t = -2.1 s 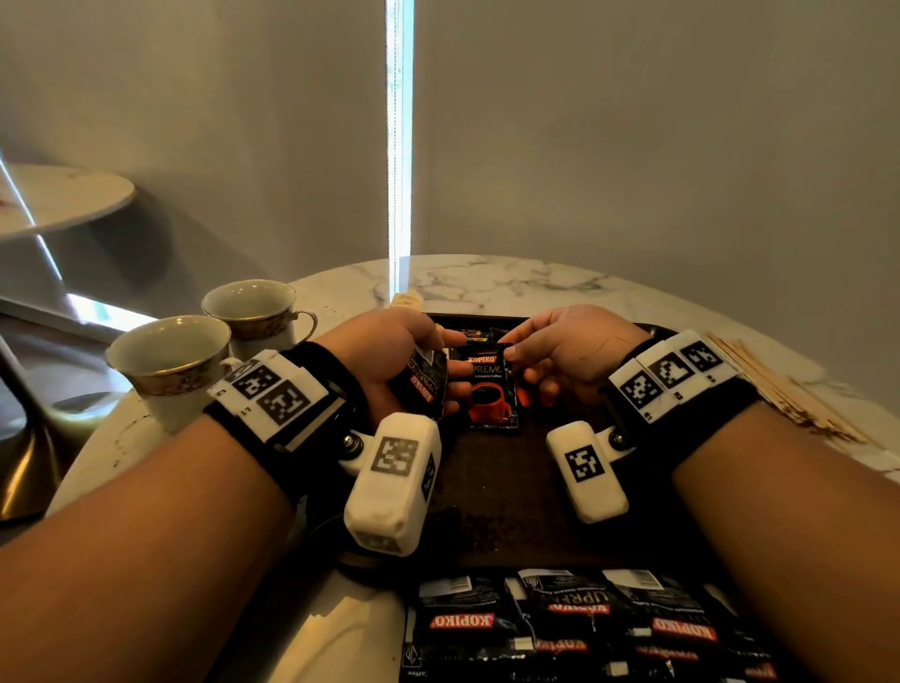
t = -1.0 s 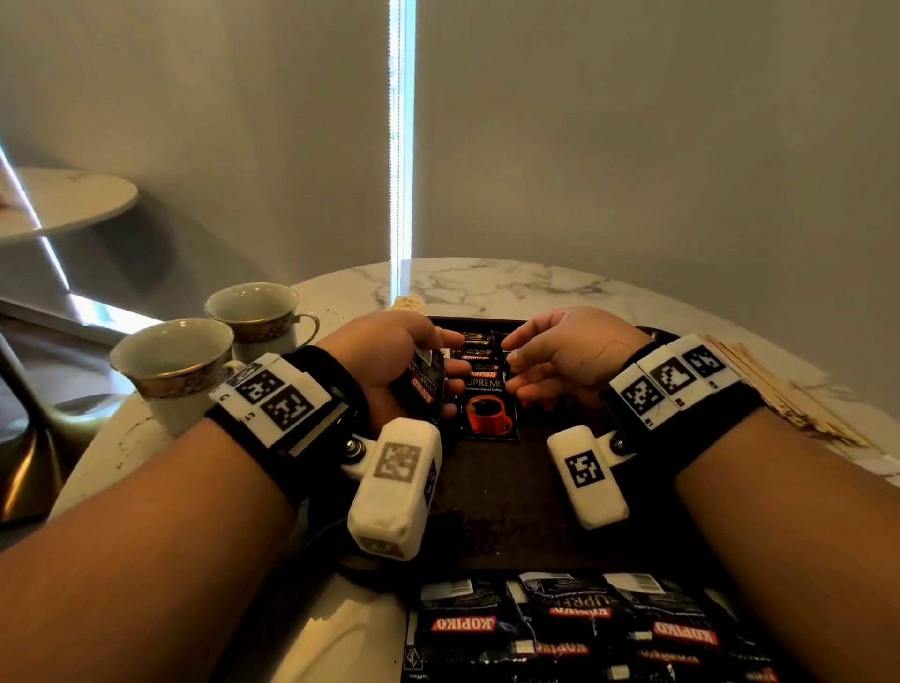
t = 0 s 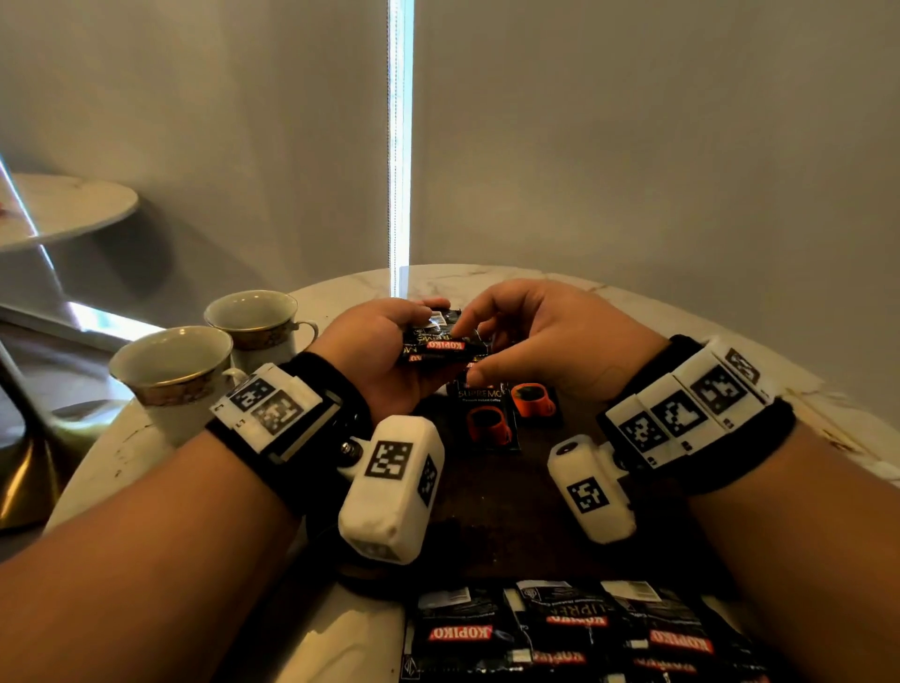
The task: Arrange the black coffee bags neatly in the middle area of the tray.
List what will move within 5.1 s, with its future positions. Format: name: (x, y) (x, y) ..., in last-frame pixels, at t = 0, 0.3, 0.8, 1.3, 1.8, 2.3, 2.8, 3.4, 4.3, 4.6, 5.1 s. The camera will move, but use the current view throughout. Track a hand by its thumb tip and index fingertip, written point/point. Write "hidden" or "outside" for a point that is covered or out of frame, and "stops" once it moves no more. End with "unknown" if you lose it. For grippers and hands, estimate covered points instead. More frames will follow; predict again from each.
black Kopiko coffee sachet: (439, 337) (442, 340) (557, 344) (541, 403) (536, 405) (538, 413) stops
black Kopiko coffee sachet: hidden hidden (440, 381) (446, 398) (444, 397) (445, 397) (444, 361) (459, 346) (493, 396) (490, 416) (492, 414)
left hand: (426, 317)/(456, 304) (433, 316)/(459, 319) (450, 351)/(485, 367) (461, 367)/(493, 388) (461, 364)/(490, 379) (462, 363)/(491, 372) (449, 318)/(494, 334) (448, 325)/(471, 308) (452, 330)/(461, 346) (459, 344)/(479, 368) (475, 360)/(492, 391)
right hand: (458, 387)/(448, 335) (476, 353)/(468, 336) (551, 312)/(549, 313) (549, 374)/(542, 370) (550, 376)/(544, 369) (550, 374)/(545, 365) (521, 333)/(517, 318) (499, 376)/(478, 337) (510, 359)/(504, 354) (502, 376)/(494, 368) (504, 377)/(498, 367)

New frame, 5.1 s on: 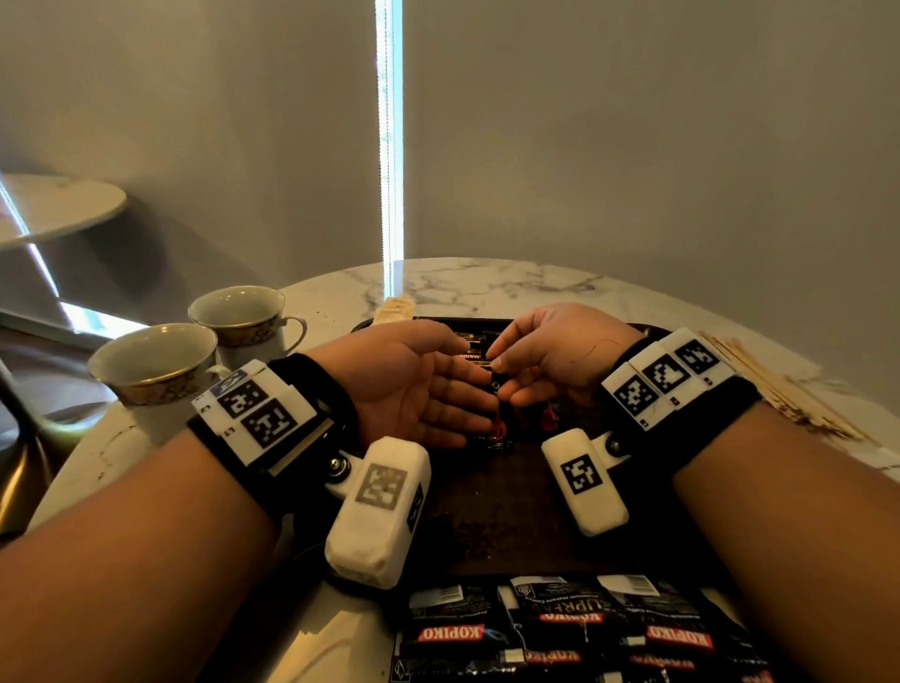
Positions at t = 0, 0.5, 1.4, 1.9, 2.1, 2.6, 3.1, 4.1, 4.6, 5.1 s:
stack of black coffee sachets: hidden hidden hidden hidden hidden (605, 609) (605, 609) (631, 575) (786, 534) (581, 327)
left hand: (467, 353)/(485, 385) (457, 360)/(475, 392) (454, 349)/(476, 371) (429, 312)/(451, 325) (437, 307)/(447, 311) (463, 291)/(486, 329) (463, 291)/(484, 324) (513, 293)/(552, 327) (515, 299)/(554, 338) (556, 242)/(672, 334)
right hand: (497, 370)/(491, 360) (500, 355)/(502, 353) (507, 314)/(505, 333) (498, 324)/(499, 327) (499, 332)/(493, 332) (610, 508)/(583, 489) outside/(606, 604) (761, 636)/(646, 588) (857, 536)/(782, 528) (654, 381)/(592, 316)

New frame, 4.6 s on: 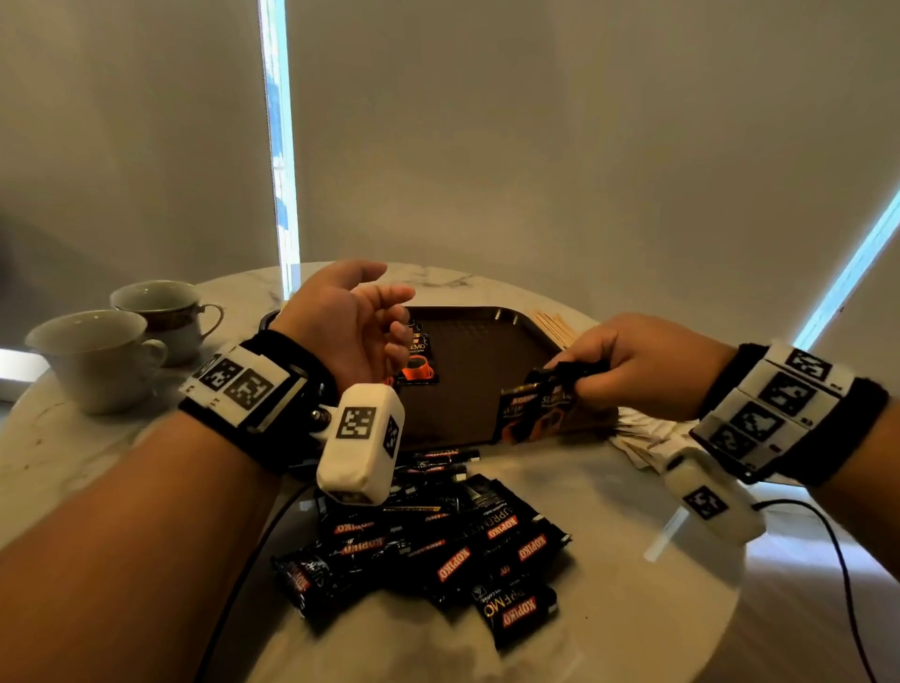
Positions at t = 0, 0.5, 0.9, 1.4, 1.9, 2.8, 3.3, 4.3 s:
stack of black coffee sachets: (546, 400) (427, 289) (439, 329) (381, 325) (371, 322) (370, 325) (369, 326) (386, 334)
bunch of black coffee sachets: (516, 552) (516, 552) (516, 552) (516, 552) (509, 562) (511, 518) (506, 495) (517, 293)
left hand: (388, 275)/(413, 298) (403, 236)/(474, 289) (434, 265)/(479, 302) (388, 260)/(392, 283) (380, 263)/(387, 287) (380, 263)/(389, 289) (382, 266)/(391, 289) (414, 278)/(422, 295)
right hand: (568, 388)/(534, 388) (459, 310)/(421, 274) (418, 381)/(428, 300) (475, 489)/(471, 429) (516, 608)/(461, 503) (512, 556)/(471, 500) (494, 550)/(474, 495) (522, 300)/(502, 269)

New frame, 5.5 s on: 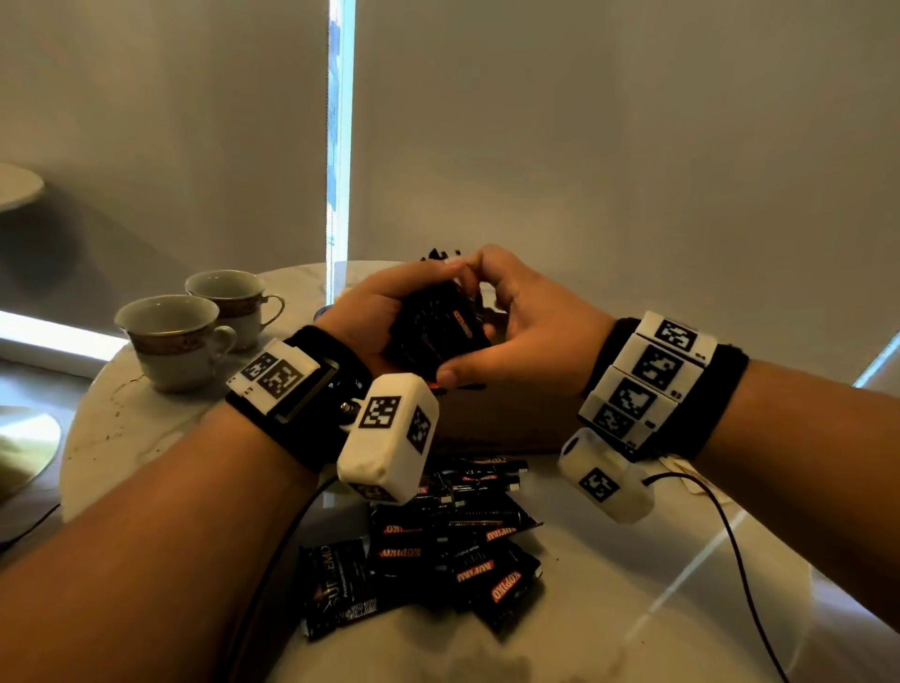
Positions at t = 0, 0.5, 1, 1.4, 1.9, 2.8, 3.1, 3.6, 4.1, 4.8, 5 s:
stack of black coffee sachets: (433, 321) (315, 277) (324, 289) (324, 292) (334, 301) (409, 318) (453, 310) (473, 324) (483, 324) (456, 341) (441, 335)
black Kopiko coffee sachet: (342, 584) (342, 584) (330, 567) (370, 553) (379, 500) (431, 310) hidden hidden hidden (476, 306) (457, 302)
left hand: (458, 263)/(485, 291) (312, 221)/(347, 240) (324, 235)/(351, 252) (326, 237)/(353, 255) (336, 245)/(361, 263) (423, 275)/(450, 283) (457, 253)/(498, 292) (451, 282)/(506, 311) (472, 293)/(513, 311) (464, 310)/(483, 309) (444, 306)/(473, 309)
right hand: (440, 372)/(457, 298) (340, 618)/(325, 528) (324, 568)/(355, 550) (371, 560)/(363, 544) (405, 476)/(417, 499) (458, 340)/(447, 317) (456, 350)/(483, 294) (466, 369)/(488, 305) (471, 376)/(484, 305) (490, 364)/(457, 317) (493, 358)/(453, 308)

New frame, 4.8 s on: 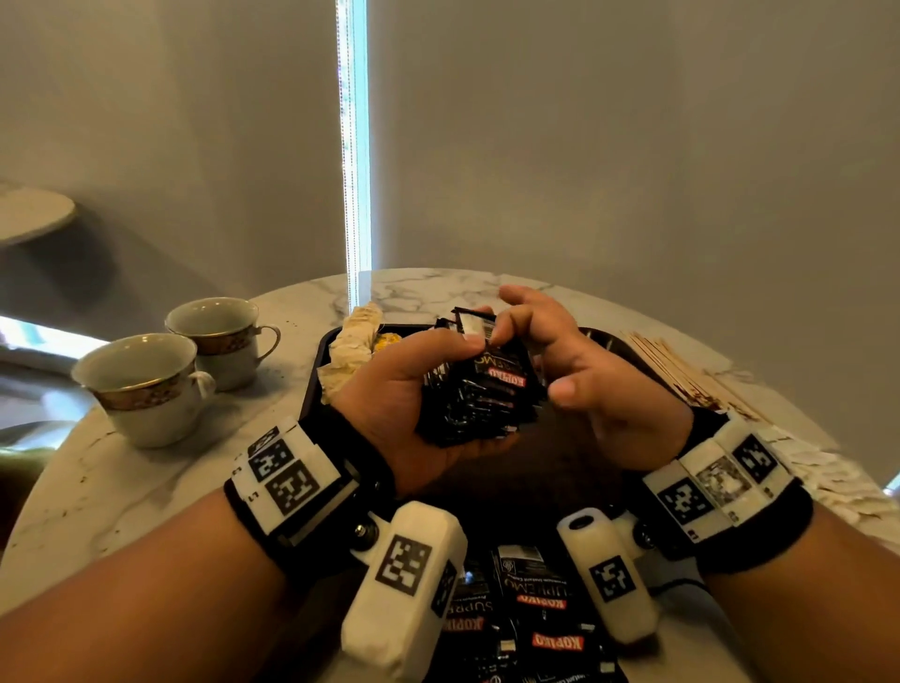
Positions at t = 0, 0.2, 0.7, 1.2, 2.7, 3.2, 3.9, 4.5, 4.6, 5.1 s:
stack of black coffee sachets: (475, 387) (456, 379) (393, 347) (386, 377) (384, 375) (411, 364) (435, 406) (384, 365) (385, 366) (388, 375)
black Kopiko coffee sachet: (495, 355) (471, 345) (532, 319) (502, 394) (493, 418) stops
black Kopiko coffee sachet: hidden hidden hidden hidden hidden (410, 343) (448, 405) (467, 396) (455, 400) (432, 426)
left hand: (483, 352)/(511, 341) (457, 344)/(497, 341) (416, 300)/(419, 295) (410, 325)/(420, 350) (414, 322)/(423, 345) (432, 315)/(460, 334) (460, 325)/(496, 379) (401, 298)/(415, 325) (402, 301)/(415, 326) (406, 310)/(418, 335)
right hand: (518, 433)/(473, 360) (524, 408)/(470, 346) (540, 326)/(531, 327) (527, 411)/(507, 402) (521, 379)/(518, 392) (492, 359)/(468, 317) (493, 390)/(475, 352) (500, 390)/(482, 372) (497, 399)/(491, 372) (480, 414)/(461, 418)

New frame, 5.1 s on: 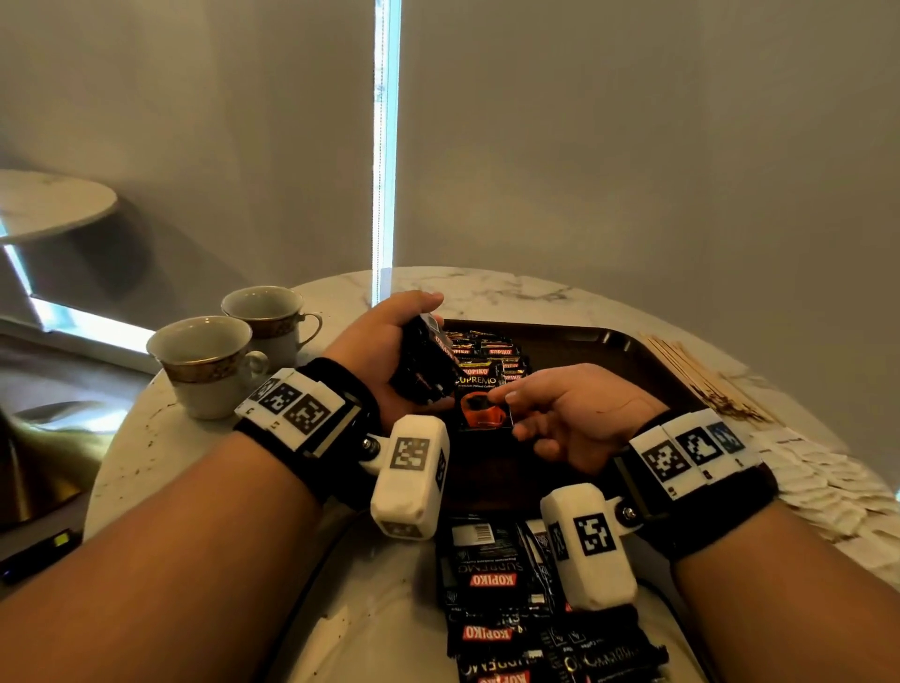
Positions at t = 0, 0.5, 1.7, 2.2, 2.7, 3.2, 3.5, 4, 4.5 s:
stack of black coffee sachets: (426, 360) (427, 363) (431, 368) (425, 348) (474, 374) (470, 380) (432, 365) (430, 374) (431, 379)
black Kopiko coffee sachet: (480, 399) (474, 405) (473, 408) (488, 425) stops
black Kopiko coffee sachet: hidden hidden hidden (440, 333) (487, 350) (527, 324) (560, 341) (529, 407) (518, 411)
left hand: (446, 301)/(454, 325) (452, 307)/(461, 335) (457, 318)/(466, 342) (442, 284)/(449, 308) (489, 297)/(519, 337) (493, 304)/(520, 337) (464, 312)/(467, 329) (466, 324)/(474, 348) (472, 329)/(479, 358)
right hand: (509, 400)/(490, 403) (497, 392)/(483, 406) (504, 381)/(488, 393) (544, 354)/(524, 341) (527, 390)/(510, 336) (543, 351)/(540, 348) (571, 346)/(561, 333) (562, 406)/(535, 384) (552, 406)/(532, 395)

